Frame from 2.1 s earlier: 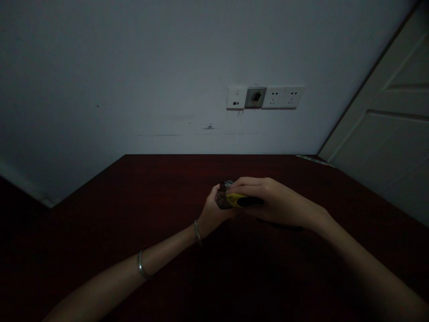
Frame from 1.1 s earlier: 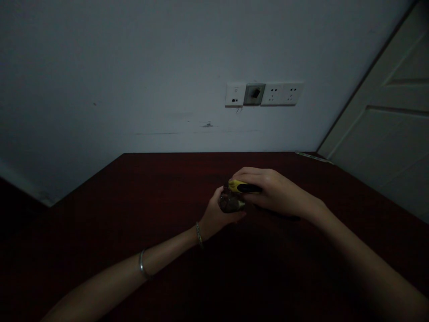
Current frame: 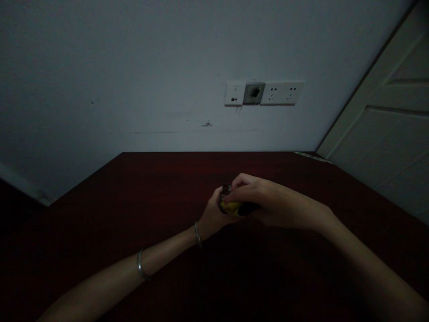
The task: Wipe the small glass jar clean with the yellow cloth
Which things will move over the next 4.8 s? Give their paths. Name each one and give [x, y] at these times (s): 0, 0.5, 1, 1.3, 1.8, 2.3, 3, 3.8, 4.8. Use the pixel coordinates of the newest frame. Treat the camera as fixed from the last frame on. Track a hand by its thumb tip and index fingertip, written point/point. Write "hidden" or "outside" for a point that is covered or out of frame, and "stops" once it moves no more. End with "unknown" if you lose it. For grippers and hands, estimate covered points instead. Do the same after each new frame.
small glass jar: [225, 196] [231, 204] [227, 197] [226, 195] [225, 190] [221, 189] [223, 189] [222, 192] [226, 194]
yellow and black cloth: [236, 207] [235, 194] [232, 207] [241, 203] [248, 171] [235, 183] [239, 178] [240, 187] [246, 183]
left hand: [245, 218]/[232, 191] [247, 219]/[234, 189] [248, 221]/[233, 187] [245, 217]/[230, 185] [240, 208]/[229, 185] [235, 203]/[226, 186] [238, 218]/[231, 185] [238, 217]/[226, 184] [242, 217]/[224, 183]
right hand: [252, 209]/[229, 208] [249, 196]/[232, 197] [249, 210]/[235, 207] [245, 208]/[235, 209] [251, 179]/[235, 169] [230, 215]/[221, 165] [221, 209]/[232, 152] [228, 209]/[227, 159] [242, 187]/[228, 173]

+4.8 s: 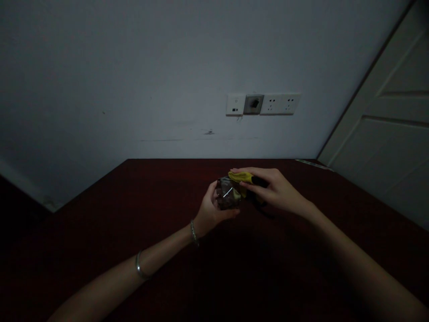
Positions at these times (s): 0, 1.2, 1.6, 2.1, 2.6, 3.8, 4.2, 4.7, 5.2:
small glass jar: [228, 193] [228, 193] [227, 191] [223, 190] [228, 194] [224, 188] [231, 196] [221, 182] [230, 195]
left hand: [242, 213]/[227, 184] [241, 215]/[228, 181] [240, 214]/[227, 180] [237, 209]/[223, 179] [241, 216]/[228, 181] [238, 206]/[225, 178] [243, 219]/[230, 182] [235, 199]/[221, 176] [244, 218]/[231, 180]
right hand: [242, 185]/[230, 172] [245, 184]/[232, 172] [249, 183]/[234, 176] [251, 188]/[234, 182] [254, 187]/[234, 180] [247, 190]/[230, 186] [254, 187]/[234, 180] [251, 189]/[231, 185] [249, 188]/[231, 181]

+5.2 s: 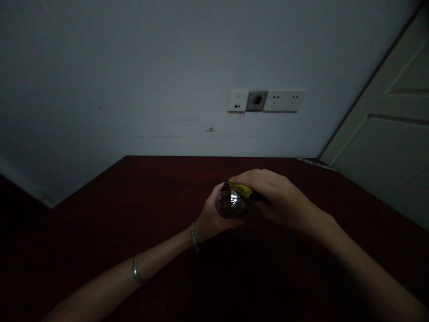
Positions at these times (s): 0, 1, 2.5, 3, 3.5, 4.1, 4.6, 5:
small glass jar: [232, 200] [225, 191] [223, 189] [228, 194] [224, 189] [227, 193] [225, 189] [229, 196]
yellow and black cloth: [245, 191] [242, 201] [250, 189] [251, 182] [251, 194] [251, 186] [250, 194] [246, 189]
left hand: [246, 226]/[232, 184] [240, 214]/[227, 183] [238, 208]/[226, 185] [241, 218]/[229, 187] [240, 210]/[227, 184] [243, 216]/[229, 185] [240, 210]/[228, 184] [244, 216]/[228, 185]
right hand: [253, 194]/[233, 187] [251, 204]/[230, 199] [251, 194]/[234, 185] [250, 188]/[237, 179] [248, 201]/[235, 194] [250, 192]/[236, 181] [248, 202]/[235, 195] [251, 192]/[232, 182]

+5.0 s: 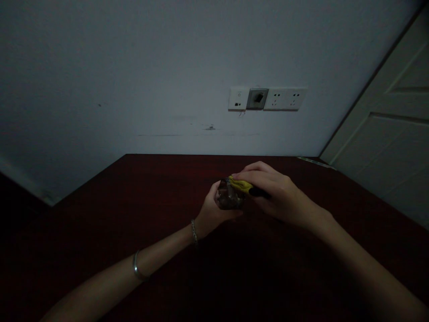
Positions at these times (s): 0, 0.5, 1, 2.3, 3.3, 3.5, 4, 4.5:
small glass jar: [229, 194] [223, 186] [228, 195] [225, 185] [227, 188] [227, 187] [230, 192] [226, 190]
yellow and black cloth: [246, 187] [240, 198] [241, 199] [248, 192] [246, 194] [245, 197] [247, 183] [241, 197]
left hand: [244, 214]/[228, 184] [239, 206]/[224, 179] [247, 216]/[232, 185] [238, 200]/[228, 187] [242, 207]/[228, 186] [240, 205]/[226, 186] [243, 211]/[228, 189] [242, 207]/[227, 188]
right hand: [251, 190]/[233, 180] [251, 200]/[228, 196] [254, 202]/[232, 199] [253, 197]/[233, 192] [251, 198]/[233, 195] [251, 201]/[230, 196] [251, 190]/[234, 182] [251, 199]/[229, 196]

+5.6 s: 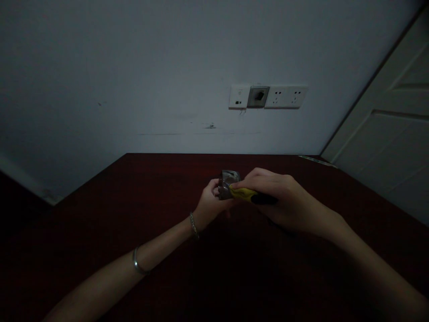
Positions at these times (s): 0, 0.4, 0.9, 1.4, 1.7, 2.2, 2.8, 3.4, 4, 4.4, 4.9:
small glass jar: [228, 184] [227, 184] [227, 186] [229, 187] [237, 186] [232, 191] [225, 195] stops
yellow and black cloth: [249, 194] [255, 178] [241, 181] [245, 179] [252, 175] [243, 179] [238, 186] [249, 184] [249, 187] [249, 188] [246, 185]
left hand: [241, 201]/[227, 185] [241, 200]/[228, 186] [241, 199]/[232, 190] [244, 199]/[238, 194] [246, 199]/[242, 193] [243, 213]/[227, 176] [241, 210]/[223, 185] [237, 209]/[220, 186] [239, 211]/[222, 185] stops
right hand: [252, 199]/[230, 195] [251, 181]/[240, 170] [242, 211]/[229, 163] [235, 210]/[234, 157] [239, 203]/[244, 150] [232, 198]/[238, 158] [233, 188]/[228, 168] [243, 186]/[239, 169] [243, 182]/[234, 174] [238, 188]/[232, 179] [241, 190]/[231, 180]

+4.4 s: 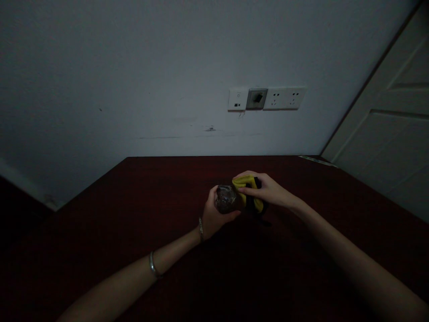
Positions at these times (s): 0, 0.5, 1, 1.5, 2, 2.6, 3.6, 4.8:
right hand: [240, 190]/[234, 182] [242, 192]/[233, 183] [241, 194]/[233, 193] [245, 190]/[238, 188] [242, 196]/[237, 193] [244, 192]/[238, 187] [240, 192]/[234, 188] [245, 203]/[236, 198]

